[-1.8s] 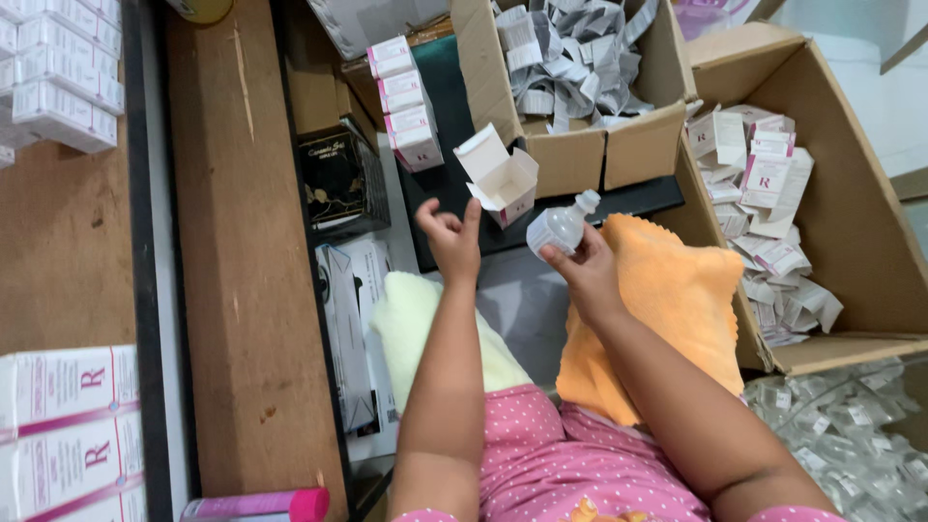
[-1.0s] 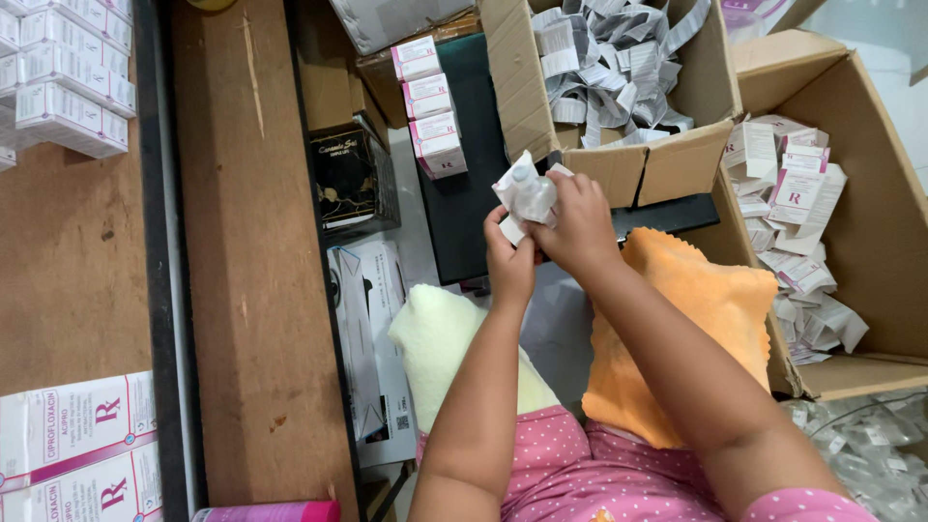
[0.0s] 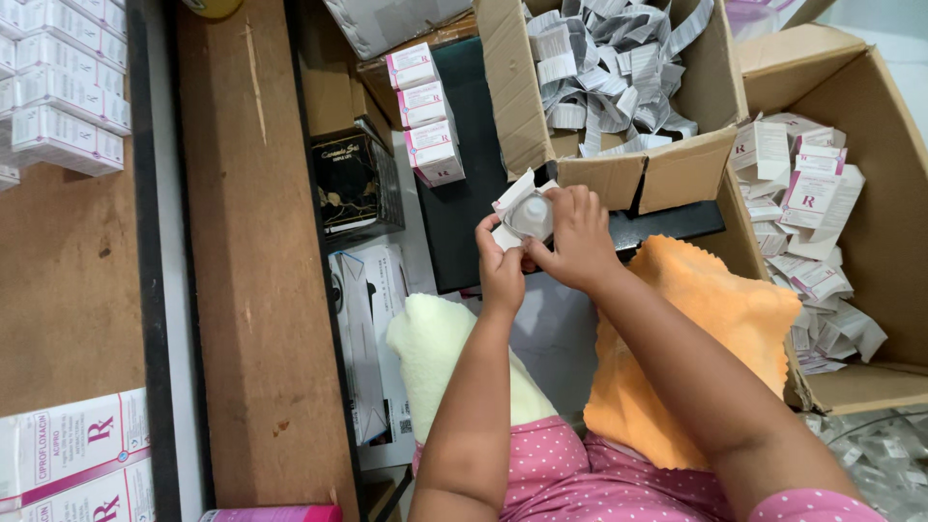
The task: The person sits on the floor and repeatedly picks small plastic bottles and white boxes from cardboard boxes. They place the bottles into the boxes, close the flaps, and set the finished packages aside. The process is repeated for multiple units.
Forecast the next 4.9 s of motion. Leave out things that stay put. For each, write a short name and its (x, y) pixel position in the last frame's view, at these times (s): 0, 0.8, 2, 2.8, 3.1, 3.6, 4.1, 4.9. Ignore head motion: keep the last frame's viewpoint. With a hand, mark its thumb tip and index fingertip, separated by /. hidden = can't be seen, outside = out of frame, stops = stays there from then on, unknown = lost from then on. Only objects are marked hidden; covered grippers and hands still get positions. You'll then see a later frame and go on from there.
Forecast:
left hand: (517, 247)/(503, 217) (510, 245)/(518, 218) (492, 243)/(483, 223) (528, 256)/(529, 235) (533, 251)/(520, 242) (532, 250)/(509, 234) (529, 254)/(515, 234) (523, 262)/(517, 238)
right hand: (528, 241)/(550, 192) (558, 235)/(577, 195) (595, 261)/(599, 230) (559, 247)/(537, 227) (553, 246)/(566, 216) (547, 237)/(549, 217) (551, 232)/(548, 226) (534, 266)/(536, 248)

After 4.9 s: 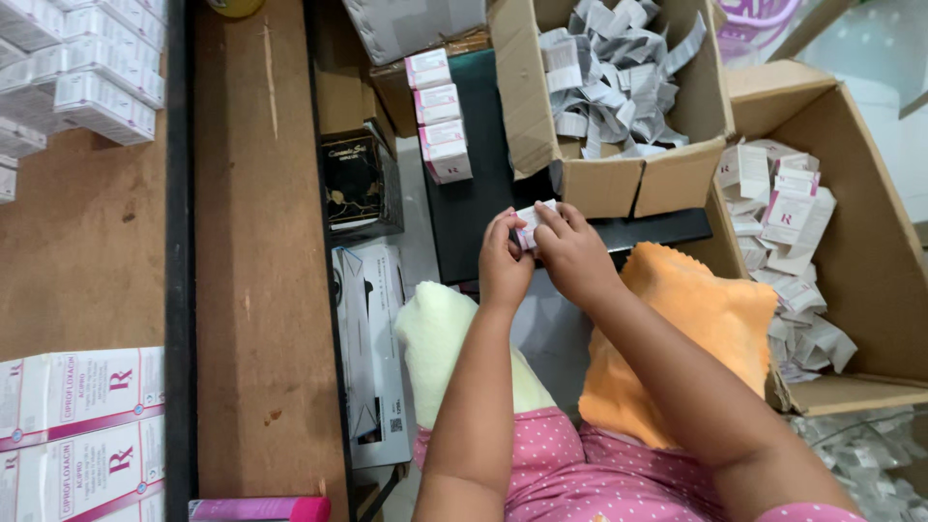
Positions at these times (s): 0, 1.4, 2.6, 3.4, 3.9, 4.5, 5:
white and pink medicine box: (534, 225) (465, 163) (436, 147) stops
left hand: (526, 251)/(522, 227) (465, 224)/(432, 217) (449, 232)/(413, 225) (498, 254)/(481, 225) (735, 324)/(749, 289) (805, 426)/(833, 396) (774, 413)/(788, 377)
right hand: (537, 253)/(542, 235) (450, 189)/(438, 161) (564, 237)/(571, 217) (709, 315)/(719, 312) (759, 375)/(767, 369) outside outside/(807, 520)

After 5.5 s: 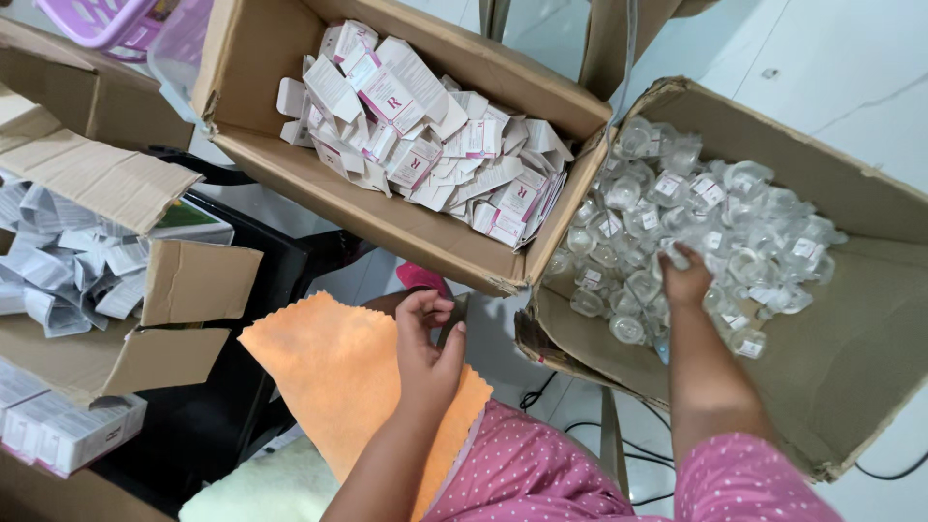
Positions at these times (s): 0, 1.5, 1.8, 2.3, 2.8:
small clear plastic bottle: (676, 255) (354, 315) (354, 323) (294, 402) outside
flattened white and pink medicine box: (402, 88) (396, 73) (397, 76) (442, 107) (138, 301)
left hand: (459, 327)/(433, 296) (381, 314)/(345, 293) (379, 324)/(345, 300) (337, 408)/(270, 374) (153, 512)/outside
right hand: (661, 247)/(680, 237) (408, 105)/(412, 115) (417, 103)/(420, 106) (473, 135)/(467, 121) (114, 299)/(96, 286)

